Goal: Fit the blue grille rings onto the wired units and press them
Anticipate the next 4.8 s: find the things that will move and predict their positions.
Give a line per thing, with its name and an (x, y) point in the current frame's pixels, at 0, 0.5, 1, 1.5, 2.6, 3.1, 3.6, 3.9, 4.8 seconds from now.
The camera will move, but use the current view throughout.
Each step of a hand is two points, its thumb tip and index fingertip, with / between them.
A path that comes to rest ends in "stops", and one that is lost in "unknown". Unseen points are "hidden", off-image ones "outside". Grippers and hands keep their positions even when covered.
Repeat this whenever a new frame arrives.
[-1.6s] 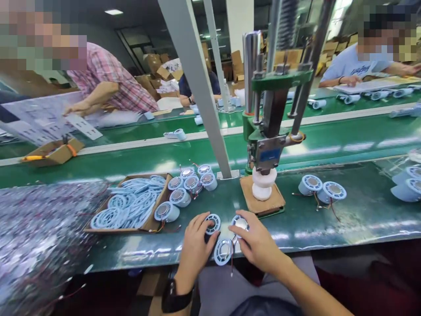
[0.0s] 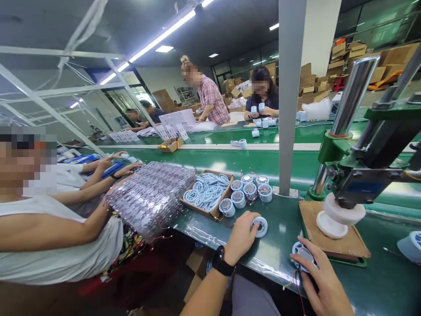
blue wired cylindrical unit: (303, 256) (304, 258) (306, 263) (311, 261) stops
blue grille ring: (260, 227) (201, 184) (274, 250) (297, 270) (303, 291) (304, 300) (306, 297) (301, 297) (295, 292)
left hand: (257, 222)/(259, 215) (212, 182)/(210, 176) (269, 262)/(274, 235) (301, 303)/(279, 243) outside/(299, 272) outside/(303, 280) outside/(299, 276) outside/(296, 276) (275, 272)/(289, 304)
right hand: (304, 268)/(292, 256) (306, 271)/(292, 259) (306, 272)/(294, 261) (316, 288)/(318, 251) (312, 290)/(306, 260) outside/(326, 278) (322, 312)/(320, 274) (317, 313)/(302, 288) (310, 307)/(302, 306)

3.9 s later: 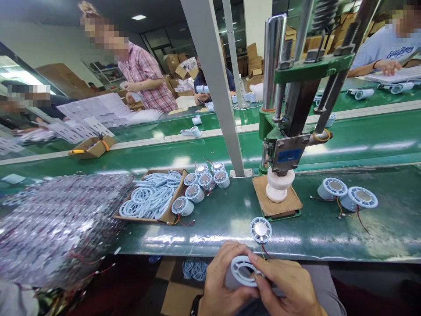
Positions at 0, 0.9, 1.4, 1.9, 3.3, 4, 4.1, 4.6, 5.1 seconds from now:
blue grille ring: (246, 271) (243, 268) (241, 268) (237, 269) (251, 263) (249, 266) (247, 265) (244, 261) (243, 260)
left hand: (257, 311)/(246, 251) (228, 255)/(242, 277) (227, 257)/(240, 273) (235, 267)/(242, 276) (252, 293)/(239, 241) (248, 288)/(240, 240) (244, 285)/(240, 240) (230, 268)/(233, 237) (227, 268)/(232, 238)
right hand: (262, 275)/(247, 262) (256, 273)/(249, 276) (255, 272)/(245, 276) (254, 273)/(245, 276) (255, 249)/(250, 243) (254, 251)/(247, 245) (255, 249)/(248, 246) (258, 252)/(249, 247) (257, 254)/(244, 243)

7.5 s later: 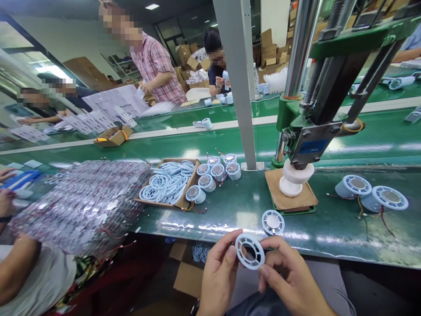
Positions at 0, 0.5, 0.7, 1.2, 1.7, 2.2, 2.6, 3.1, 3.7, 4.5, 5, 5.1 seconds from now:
blue grille ring: (250, 251) (243, 267) (209, 261) hidden hidden hidden hidden hidden hidden hidden hidden hidden
blue grille ring: hidden hidden hidden hidden (144, 181) (260, 241) (263, 249) (260, 250) (260, 251) (259, 254) (258, 258) (257, 260)
left hand: (236, 247)/(238, 234) (235, 261)/(238, 260) (209, 253)/(212, 256) (154, 207)/(151, 205) (157, 178)/(157, 176) (258, 257)/(250, 218) (264, 272)/(249, 229) (257, 269)/(250, 226) (261, 278)/(250, 230) (266, 286)/(247, 231) (257, 277)/(244, 241) (254, 277)/(242, 244)
right hand: (258, 264)/(252, 252) (257, 273)/(246, 258) (269, 266)/(259, 252) (268, 228)/(265, 211) (279, 226)/(275, 213) (266, 239)/(260, 216) (274, 252)/(260, 229) (281, 248)/(263, 226) (276, 251)/(259, 231) (272, 251)/(256, 233) (274, 261)/(265, 228) (273, 267)/(271, 231)

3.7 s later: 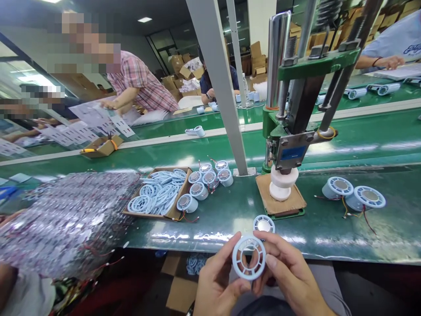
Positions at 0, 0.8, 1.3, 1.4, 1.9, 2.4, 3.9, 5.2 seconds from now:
blue wired cylindrical unit: (264, 226) (264, 226) (264, 226) (264, 226) (264, 226) (264, 226) (263, 227) (283, 187)
blue grille ring: (249, 257) (247, 261) (247, 265) (246, 267) (245, 265) (249, 268) (243, 245) hidden
left hand: (248, 284)/(239, 236) (254, 292)/(237, 237) (247, 285)/(235, 248) (244, 285)/(233, 252) (247, 276)/(236, 247) (250, 283)/(239, 251) (253, 257)/(241, 229) (292, 191)/(285, 174)
right hand: (263, 256)/(248, 237) (259, 256)/(245, 239) (262, 267)/(254, 233) (262, 273)/(258, 236) (263, 271)/(265, 236) (259, 267)/(249, 259) (264, 239)/(262, 215) unknown

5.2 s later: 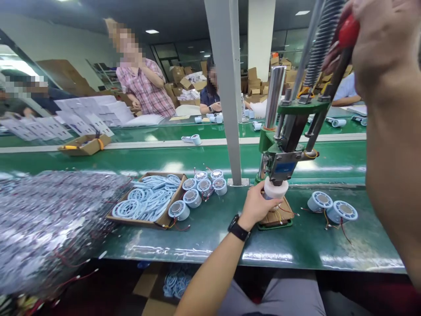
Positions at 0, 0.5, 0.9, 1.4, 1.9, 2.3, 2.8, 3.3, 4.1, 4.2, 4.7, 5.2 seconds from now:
blue wired cylindrical unit: (273, 198) (271, 200) (271, 200) (270, 199) (289, 189) (308, 207) (315, 203) stops
blue wired cylindrical unit: (220, 186) (224, 191) (227, 194) (242, 210) (242, 210) (242, 210) (241, 208) (248, 231) stops
blue grille ring: hidden hidden hidden (269, 194) (290, 186) (309, 203) (318, 200) stops
blue grille ring: hidden hidden hidden hidden (151, 196) (222, 239) (225, 237) (223, 241) (231, 254) (232, 254) (242, 258) (247, 260)
left hand: (281, 202)/(276, 187) (232, 185)/(240, 176) (224, 199)/(231, 191) (208, 191)/(210, 181) (162, 190)/(159, 186) (216, 232)/(220, 234) (225, 247)/(228, 226) (229, 251)/(221, 226) (239, 281)/(214, 236) (238, 281)/(214, 238) (243, 291)/(216, 238) (245, 289)/(229, 239)

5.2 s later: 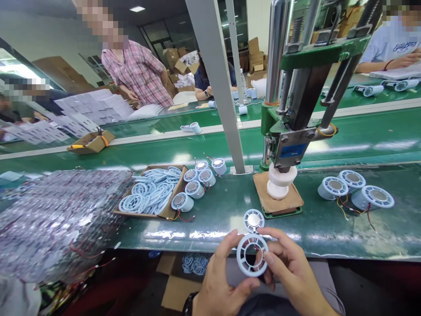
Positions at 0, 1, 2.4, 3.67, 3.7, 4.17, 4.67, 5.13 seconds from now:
blue grille ring: (253, 255) (249, 257) (239, 271) (240, 269) (240, 269) (242, 267) (242, 264) (242, 273)
left hand: (252, 285)/(233, 233) (252, 295)/(240, 238) (254, 301)/(234, 245) (247, 286)/(243, 247) (245, 285)/(243, 247) (225, 261)/(244, 246) (242, 272)/(248, 245) (232, 258)/(249, 256)
right hand: (264, 251)/(252, 234) (260, 247)/(251, 239) (238, 263)/(232, 237) (243, 257)/(233, 236) (243, 257)/(232, 236) (244, 254)/(237, 236) (244, 253)/(238, 234) (243, 259)/(235, 240)

